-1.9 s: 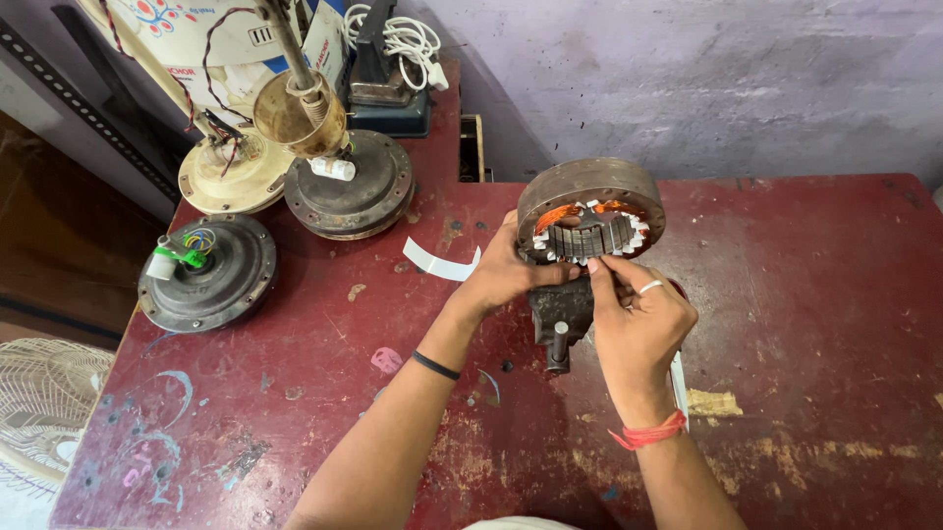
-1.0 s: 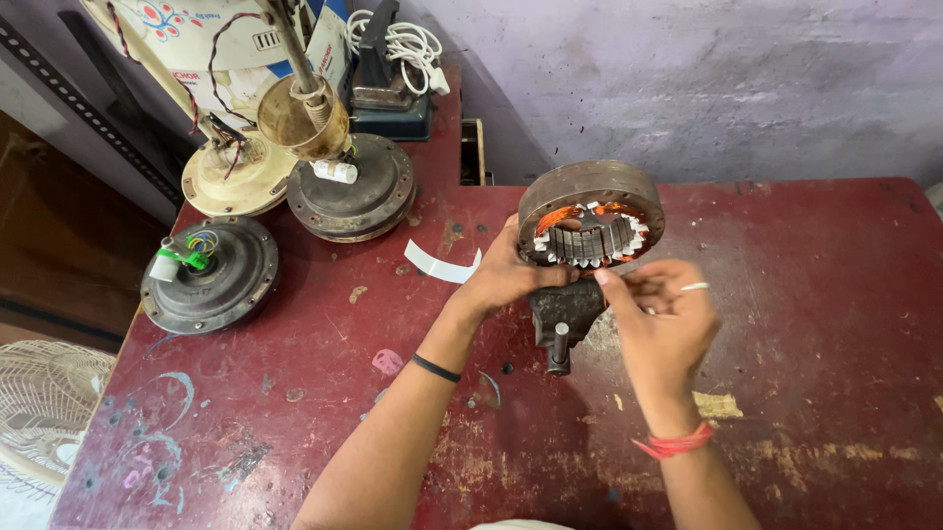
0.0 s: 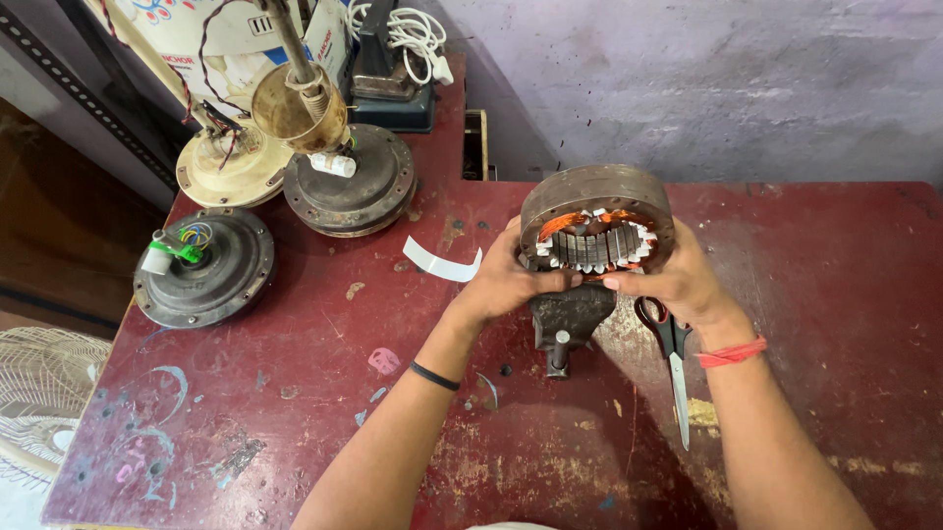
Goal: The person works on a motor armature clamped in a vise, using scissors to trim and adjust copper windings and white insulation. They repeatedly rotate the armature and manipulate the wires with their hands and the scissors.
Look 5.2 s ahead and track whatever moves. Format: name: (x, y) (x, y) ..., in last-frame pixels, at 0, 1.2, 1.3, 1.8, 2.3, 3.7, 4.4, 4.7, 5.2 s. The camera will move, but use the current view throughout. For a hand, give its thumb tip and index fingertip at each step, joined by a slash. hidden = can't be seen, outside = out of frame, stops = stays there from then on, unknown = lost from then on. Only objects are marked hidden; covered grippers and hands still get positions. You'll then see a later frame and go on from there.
thin copper wire strand: (601, 289) (608, 282) (610, 288) (601, 341) (611, 280) (612, 372) stops
right hand: (610, 282)/(609, 212) (614, 290)/(617, 281) (621, 298)/(619, 292) (604, 499)/(597, 485) (615, 289)/(615, 282) (604, 276)/(625, 205) (601, 278)/(621, 210) (601, 284)/(620, 218) (607, 285)/(643, 240)

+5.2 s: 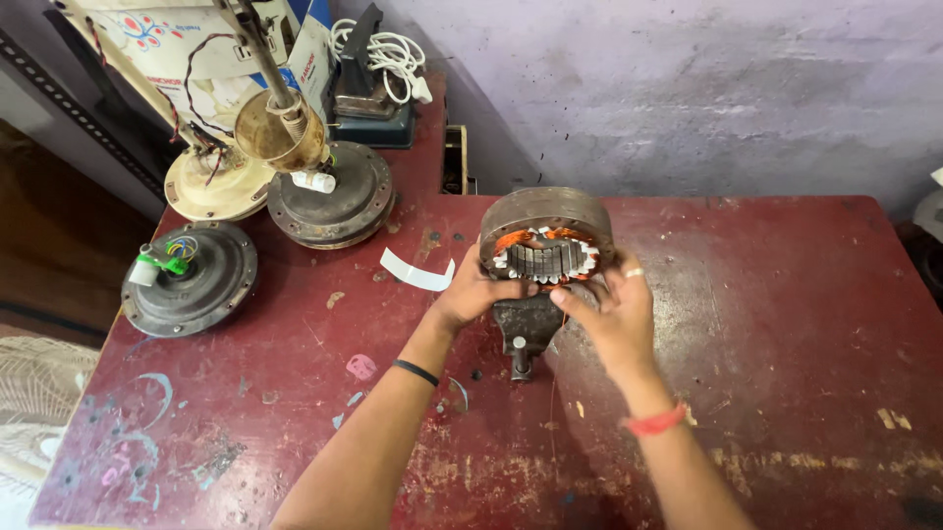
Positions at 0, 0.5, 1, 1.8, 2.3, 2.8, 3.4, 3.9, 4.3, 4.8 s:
thin copper wire strand: (557, 361) (568, 292) (559, 365) (557, 344) (564, 377) (557, 379) (561, 329) (536, 269) (516, 268) (527, 251)
left hand: (531, 292)/(536, 249) (530, 287)/(535, 247) (530, 293)/(533, 251) (528, 295)/(532, 255) (530, 287)/(513, 230) (536, 371)/(571, 336) (547, 334)/(547, 320) (447, 238)/(468, 227) (472, 169)/(533, 225) (496, 168)/(524, 225)
right hand: (556, 293)/(589, 251) (564, 303)/(567, 300) (550, 499)/(552, 495) (565, 397)/(559, 398) (565, 492)/(566, 498) (551, 500)/(558, 504) (589, 344)/(585, 334) (572, 247)/(572, 257) (563, 246)/(564, 258) (562, 248)/(568, 252)

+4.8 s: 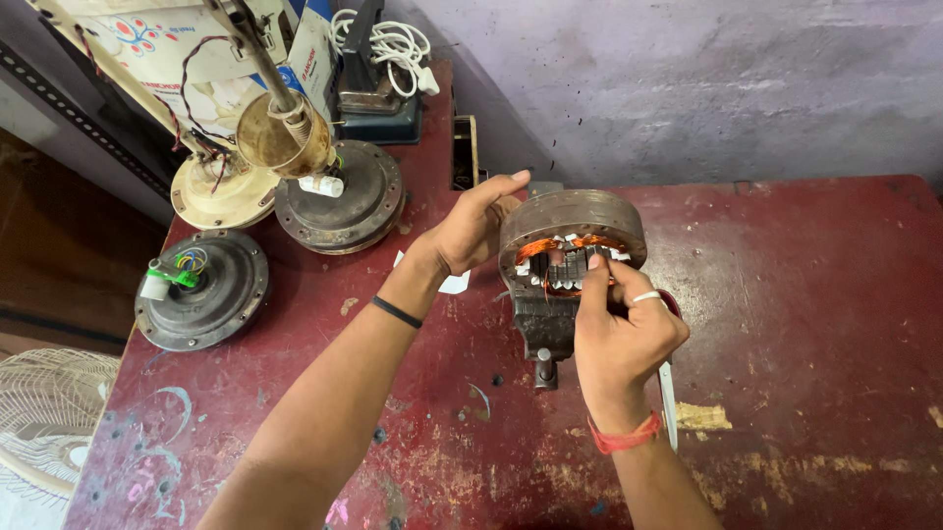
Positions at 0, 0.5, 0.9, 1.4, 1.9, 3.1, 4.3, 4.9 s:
thin copper wire strand: (560, 274) (585, 280) (586, 287) (587, 291) (586, 289) (586, 290) (582, 304) (583, 300)
left hand: (517, 172)/(549, 232) (488, 225)/(533, 224) (510, 297)/(540, 241) (556, 307)/(558, 246) (561, 310)/(558, 233) (563, 305)/(558, 236) stops
right hand: (595, 262)/(602, 264) (585, 297)/(596, 285) (585, 310)/(594, 297) (587, 310)/(592, 298) (586, 306)/(593, 297) (584, 307)/(591, 299) (588, 316)/(587, 305) (579, 309)/(588, 299)

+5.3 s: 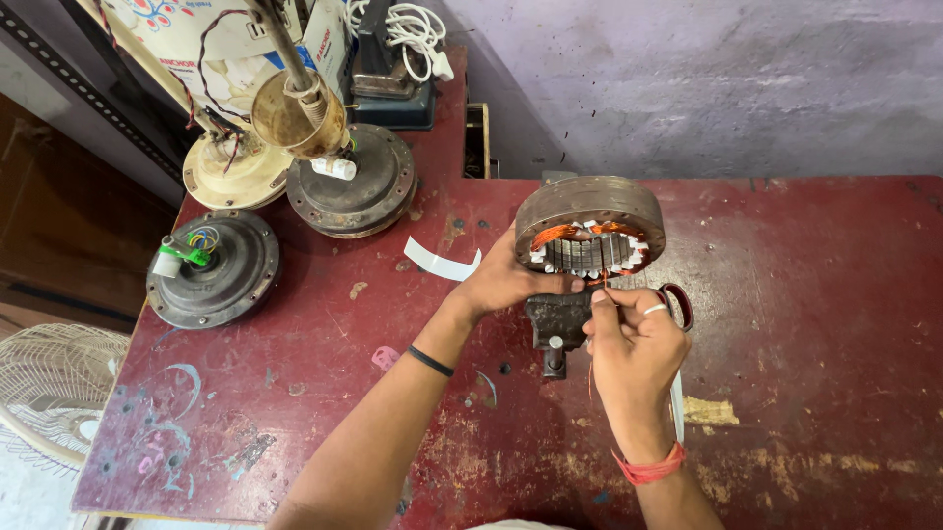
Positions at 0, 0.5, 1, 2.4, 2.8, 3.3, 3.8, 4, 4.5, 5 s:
thin copper wire strand: (601, 294) (610, 291) (614, 348) stops
right hand: (598, 295)/(598, 297) (600, 295)/(617, 291) (594, 274)/(604, 218) (601, 287)/(598, 222) (606, 286)/(598, 225) (594, 279)/(593, 223) stops

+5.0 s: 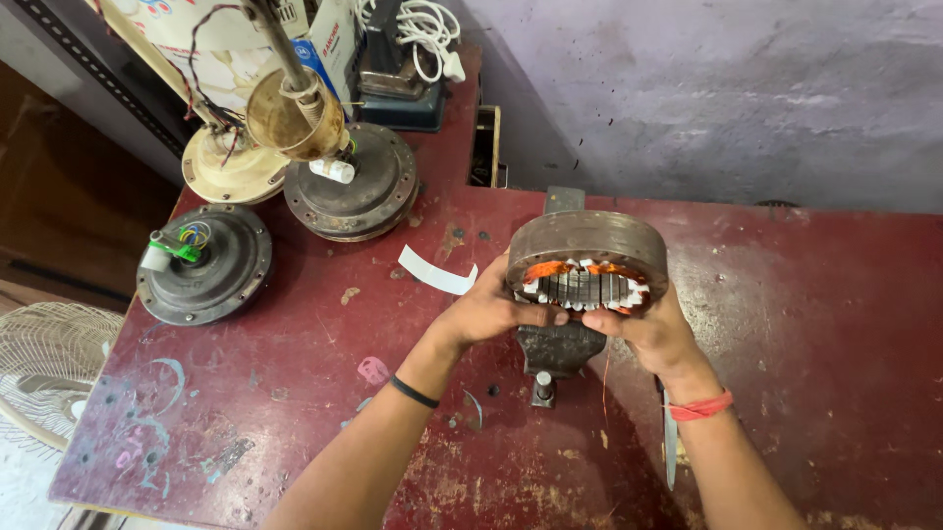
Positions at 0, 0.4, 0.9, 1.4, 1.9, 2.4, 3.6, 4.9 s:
scissors with red and black handles: (667, 409) (667, 409) (667, 409) (667, 409) (667, 409) hidden (723, 133) (619, 147)
left hand: (558, 321)/(567, 260) (558, 321)/(565, 255) (561, 324)/(569, 260) (564, 320)/(578, 269) (567, 323)/(577, 264) (574, 324)/(578, 260) (575, 329)/(564, 224) (573, 319)/(575, 242)
right hand: (590, 322)/(593, 259) (592, 324)/(591, 267) (592, 326)/(598, 255) (596, 332)/(605, 272) (679, 412)/(705, 393) (598, 325)/(626, 296) (679, 183)/(677, 177) (604, 201)/(599, 194)

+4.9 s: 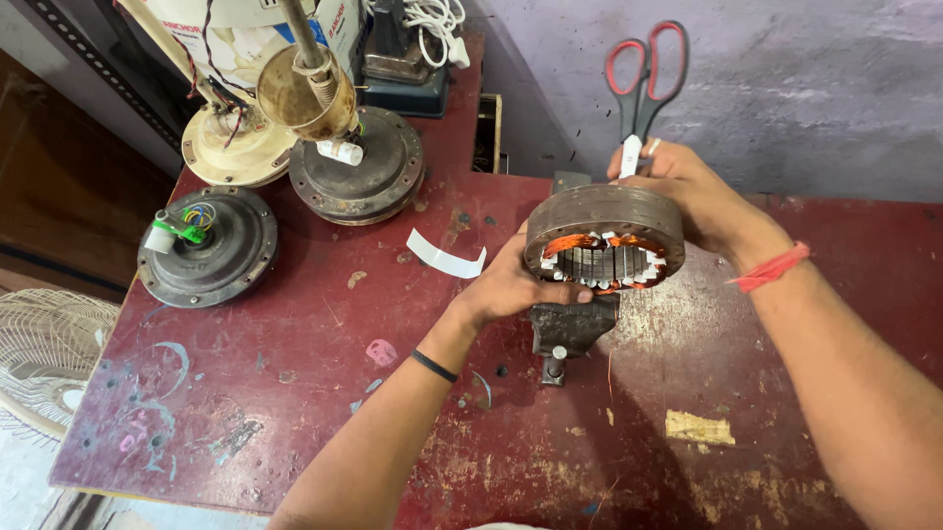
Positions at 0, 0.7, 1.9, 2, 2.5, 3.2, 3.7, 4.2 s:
scissors with red and black handles: (637, 130) (674, 153) (622, 139) (620, 147) (646, 123) (612, 151) (753, 157) (744, 429)
right hand: (617, 185)/(612, 178) (645, 186)/(635, 187) (591, 185)/(585, 195) (590, 192)/(584, 201) (616, 168)/(610, 173) (604, 193)/(604, 200) (705, 189)/(699, 182) (666, 372)/(657, 366)

